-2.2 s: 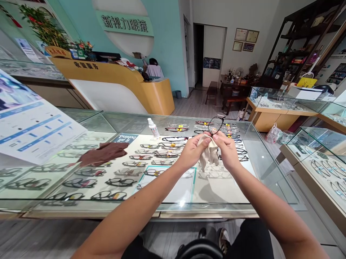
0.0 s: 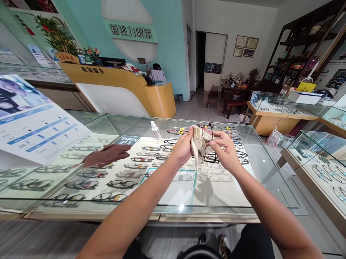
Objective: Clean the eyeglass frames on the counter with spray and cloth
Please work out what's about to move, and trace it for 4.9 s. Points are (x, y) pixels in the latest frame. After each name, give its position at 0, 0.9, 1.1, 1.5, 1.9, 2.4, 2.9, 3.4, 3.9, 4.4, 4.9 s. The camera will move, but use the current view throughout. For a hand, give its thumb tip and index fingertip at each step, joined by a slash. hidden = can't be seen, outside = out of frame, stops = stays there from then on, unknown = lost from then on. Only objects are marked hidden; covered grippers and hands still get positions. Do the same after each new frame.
black-framed eyeglasses: (209, 144) (208, 146) (208, 153) (209, 153) (212, 141) (221, 137) (216, 135) (213, 146) (209, 81) (209, 82) (209, 75)
beige cleaning cloth: (197, 144) (201, 147) (198, 149) (198, 149) (201, 146) (211, 177) (211, 185) stops
left hand: (195, 122)/(203, 131) (210, 140)/(204, 140) (202, 130)/(200, 142) (207, 137)/(201, 141) (200, 128)/(201, 134) (218, 168)/(220, 163) (209, 140)/(204, 131) (213, 146)/(206, 129) (206, 85)/(178, 54) (206, 89)/(182, 71) (199, 83)/(180, 65)
right hand: (209, 141)/(204, 145) (206, 147)/(210, 158) (203, 147)/(209, 158) (203, 145)/(208, 157) (213, 137)/(210, 149) (222, 132)/(216, 141) (221, 134)/(217, 145) (212, 142)/(213, 154) (228, 99)/(238, 78) (228, 95)/(238, 81) (227, 89)/(235, 69)

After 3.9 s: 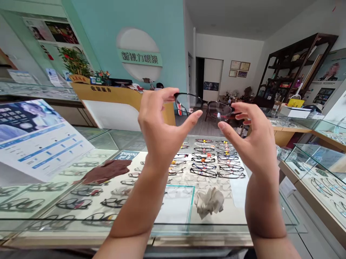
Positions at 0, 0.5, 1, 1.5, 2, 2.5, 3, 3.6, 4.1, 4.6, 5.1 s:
left hand: (203, 111)/(182, 90) (203, 113)/(185, 100) (197, 110)/(183, 96) (193, 107)/(180, 94) (192, 108)/(180, 94) (193, 111)/(183, 96) (195, 112)/(179, 94) (201, 115)/(179, 96) (200, 112)/(179, 95) (197, 110)/(180, 90) (199, 111)/(178, 88)
right hand: (220, 122)/(228, 106) (220, 118)/(229, 106) (220, 113)/(226, 98) (218, 112)/(223, 97) (218, 112)/(224, 98) (221, 114)/(228, 95) (220, 114)/(225, 97) (219, 115)/(220, 99) (218, 116)/(221, 98) (221, 112)/(227, 91) (219, 113)/(227, 89)

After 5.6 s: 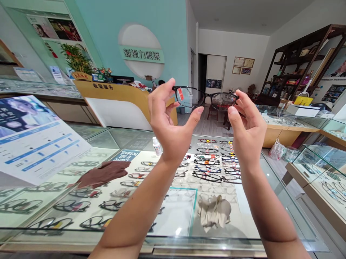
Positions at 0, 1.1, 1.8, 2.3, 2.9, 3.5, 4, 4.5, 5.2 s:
black-framed eyeglasses: (207, 99) (210, 103) (205, 105) (202, 107) (213, 114) (214, 103) (196, 114) (191, 142) (177, 154)
left hand: (203, 113)/(173, 81) (205, 116)/(182, 84) (204, 109)/(174, 89) (210, 112)/(175, 91) (210, 107)/(214, 117) (217, 108)/(219, 131) (152, 124)/(150, 128) (154, 133)/(155, 136) (156, 135)/(157, 138)
right hand: (231, 110)/(233, 88) (241, 102)/(235, 101) (234, 104)/(227, 109) (228, 105)/(223, 109) (206, 126)/(204, 107) (212, 122)/(215, 114) (200, 125)/(204, 121) (190, 146)/(192, 142) (181, 152)/(184, 149)

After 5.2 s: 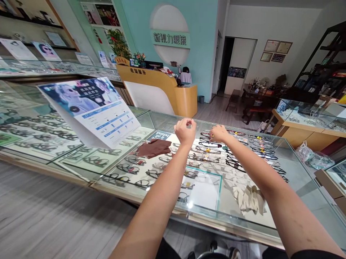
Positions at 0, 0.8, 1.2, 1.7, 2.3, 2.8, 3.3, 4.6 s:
dark red-framed eyeglasses: (207, 136) (217, 126) (254, 143) (249, 147) (239, 151) (246, 151) (247, 151) (255, 148)
left hand: (191, 121)/(192, 124) (195, 123)/(195, 124) (223, 132)/(222, 135) (239, 148)/(232, 152) (242, 149)/(236, 151) (246, 151)/(239, 153) (235, 146)/(230, 144) (243, 152)/(243, 149)
right hand: (208, 140)/(211, 138) (222, 127)/(219, 130) (256, 143)/(247, 141) (249, 154)/(243, 147) (245, 159)/(240, 152) (247, 152)/(244, 153) (250, 152)/(248, 154) (258, 147)/(254, 149)

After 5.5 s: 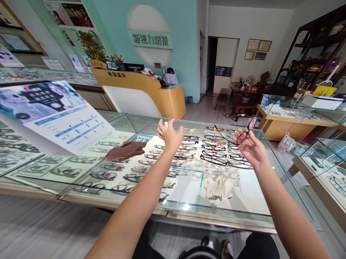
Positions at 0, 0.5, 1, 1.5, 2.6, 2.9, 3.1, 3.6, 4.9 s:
dark red-framed eyeglasses: (246, 131) (248, 130) (248, 132) (230, 140) (226, 144) (227, 143) (228, 141) (228, 141) (238, 136)
small white spray bottle: (166, 127) (165, 129) (189, 123) (209, 139) (210, 148) (200, 136) (174, 124) (161, 131) (163, 135)
left hand: (181, 127)/(175, 120) (178, 130)/(169, 124) (194, 126)/(182, 109) (211, 139)/(213, 133) (218, 146)/(212, 149) (205, 132)/(203, 137) (180, 128)/(175, 125) (168, 134)/(162, 130) (225, 171)/(220, 174)
right hand: (247, 130)/(247, 132) (251, 128)/(250, 131) (250, 130)/(251, 135) (231, 139)/(232, 142) (225, 143)/(226, 146) (226, 142)/(228, 145) (229, 140)/(230, 144) (229, 140)/(231, 144) (240, 133)/(240, 137)

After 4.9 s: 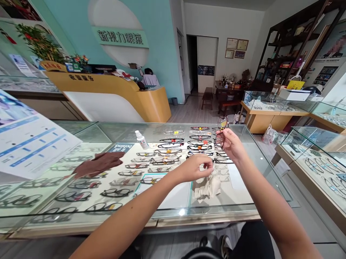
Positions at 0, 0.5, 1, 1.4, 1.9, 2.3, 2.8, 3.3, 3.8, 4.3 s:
beige cleaning cloth: (208, 187) (210, 185) (201, 155) (201, 155) (199, 151) (203, 154) (201, 157) (203, 159) (203, 160) (207, 166)
dark red-framed eyeglasses: (222, 132) (221, 133) (219, 134) (215, 136) (211, 140) stops
left hand: (212, 168)/(207, 172) (214, 181)/(210, 180) (201, 141)/(201, 141) (201, 140)/(202, 143) (202, 139)/(204, 145) (204, 144)/(200, 155) (205, 147)/(203, 147) (207, 151)/(205, 156) (210, 148)/(205, 154) (212, 156)/(209, 157)
right hand: (222, 130)/(224, 134) (222, 130)/(223, 134) (221, 132)/(222, 135) (217, 135)/(218, 139) (212, 138)/(214, 141) (210, 139)/(212, 143) (208, 141)/(211, 146) (208, 140)/(212, 145) (208, 142)/(211, 147) (207, 144)/(208, 147)

